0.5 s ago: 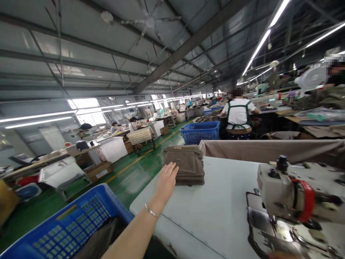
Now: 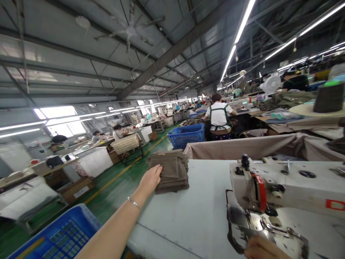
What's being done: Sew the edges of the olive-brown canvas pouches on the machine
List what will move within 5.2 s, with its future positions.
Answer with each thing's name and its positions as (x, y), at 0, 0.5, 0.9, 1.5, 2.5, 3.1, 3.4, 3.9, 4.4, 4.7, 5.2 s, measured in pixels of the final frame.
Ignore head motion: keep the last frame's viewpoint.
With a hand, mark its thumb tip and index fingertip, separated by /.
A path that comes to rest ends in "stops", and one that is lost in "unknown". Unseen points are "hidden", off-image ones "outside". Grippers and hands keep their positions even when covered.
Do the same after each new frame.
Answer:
olive-brown canvas pouch: (165, 165) (164, 155) (202, 225) outside outside outside (221, 219) (220, 214) (222, 217) stops
left hand: (159, 175)/(163, 168) (152, 157)/(156, 149) (210, 254)/(210, 233) (214, 235)/(217, 229) outside (226, 235)/(224, 237) (239, 202)/(238, 198) (244, 227)/(251, 222) (248, 227)/(256, 229) stops

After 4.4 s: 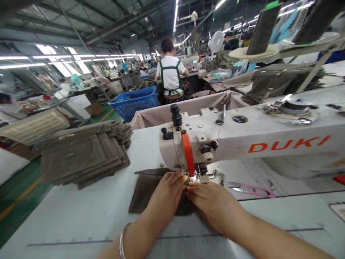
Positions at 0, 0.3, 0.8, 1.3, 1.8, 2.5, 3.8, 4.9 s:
olive-brown canvas pouch: (157, 191) (158, 192) (157, 192) (162, 191) (160, 189) (161, 182) (158, 181) (159, 180)
left hand: (184, 186)/(191, 183) (184, 186)/(191, 181) (184, 186)/(191, 182) (180, 210)/(193, 198) (187, 206)/(197, 198) (186, 202)/(192, 196) (182, 186)/(187, 187) (182, 185)/(188, 185)
right hand: (194, 201)/(185, 196) (196, 203)/(185, 197) (193, 201)/(184, 198) (211, 184)/(207, 178) (199, 218)/(196, 221) (206, 203)/(199, 208) (200, 185)/(195, 184) (200, 185)/(196, 189)

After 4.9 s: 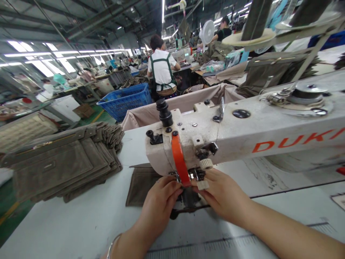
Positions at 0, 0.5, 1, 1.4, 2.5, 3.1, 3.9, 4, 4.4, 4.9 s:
olive-brown canvas pouch: (154, 186) (154, 186) (153, 188) (154, 187) (154, 187) (154, 187) (152, 180) (151, 178) stops
left hand: (180, 189)/(186, 188) (178, 198)/(179, 199) (187, 203)/(194, 200) (189, 204)/(195, 200) (189, 205)/(195, 203) (186, 201)/(192, 199) (187, 195)/(193, 195) (187, 192)/(192, 192) (186, 192)/(190, 190) (186, 193)/(190, 193)
right hand: (199, 188)/(194, 192) (216, 184)/(213, 177) (201, 214)/(192, 212) (203, 212)/(197, 213) (203, 214)/(196, 214) (204, 210)/(194, 211) (202, 209)/(191, 202) (203, 203)/(191, 197) stops

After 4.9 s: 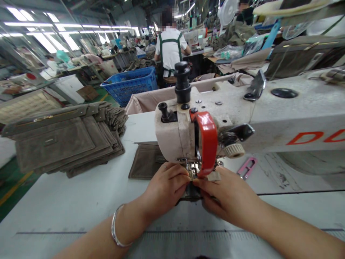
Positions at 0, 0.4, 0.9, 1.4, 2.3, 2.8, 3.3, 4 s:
olive-brown canvas pouch: (154, 162) (153, 162) (154, 154) (154, 152) (172, 224) (175, 209) (176, 203) (172, 201)
left hand: (189, 182)/(193, 183) (189, 181)/(193, 183) (186, 170)/(190, 173) (182, 164)/(186, 165) (184, 189)/(197, 182) (161, 192)/(155, 177) (152, 190)/(160, 195) (170, 241)/(201, 211)
right hand: (207, 192)/(192, 185) (207, 194)/(191, 181) (202, 185)/(191, 172) (202, 185)/(192, 174) (204, 192)/(191, 184) (205, 192)/(195, 187) (197, 196)/(190, 190) (208, 253)/(210, 258)

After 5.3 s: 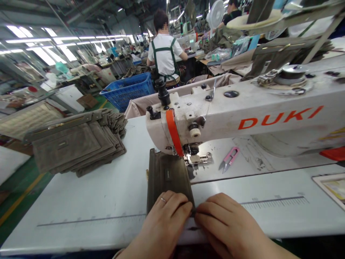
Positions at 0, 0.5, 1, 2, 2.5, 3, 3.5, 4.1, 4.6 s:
olive-brown canvas pouch: (169, 183) (169, 181) (166, 170) (162, 161) (160, 156) (157, 151) stops
left hand: (187, 213)/(195, 210) (185, 212)/(196, 210) (183, 190)/(191, 191) (179, 175)/(186, 172) (184, 174)/(188, 175) (182, 165)/(185, 167) (180, 162)/(184, 162) (182, 165)/(184, 165) (179, 163)/(183, 165)
right hand: (205, 223)/(193, 223) (201, 223)/(193, 221) (199, 211)/(188, 207) (198, 184)/(189, 184) (197, 183)/(188, 182) (196, 179)/(186, 172) (197, 179)/(185, 171) (196, 179)/(188, 176) (196, 179)/(189, 176)

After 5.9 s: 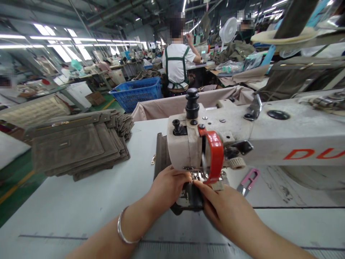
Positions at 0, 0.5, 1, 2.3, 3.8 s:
olive-brown canvas pouch: (163, 158) (160, 156) (160, 201) (163, 209) (160, 177)
left hand: (186, 178)/(193, 181) (184, 175)/(192, 176) (193, 237)/(196, 209) (204, 231)/(205, 221) (190, 193)/(197, 187)
right hand: (209, 199)/(196, 186) (207, 197)/(196, 188) (209, 203)/(196, 196) (211, 207)/(197, 199) (211, 201)/(202, 199)

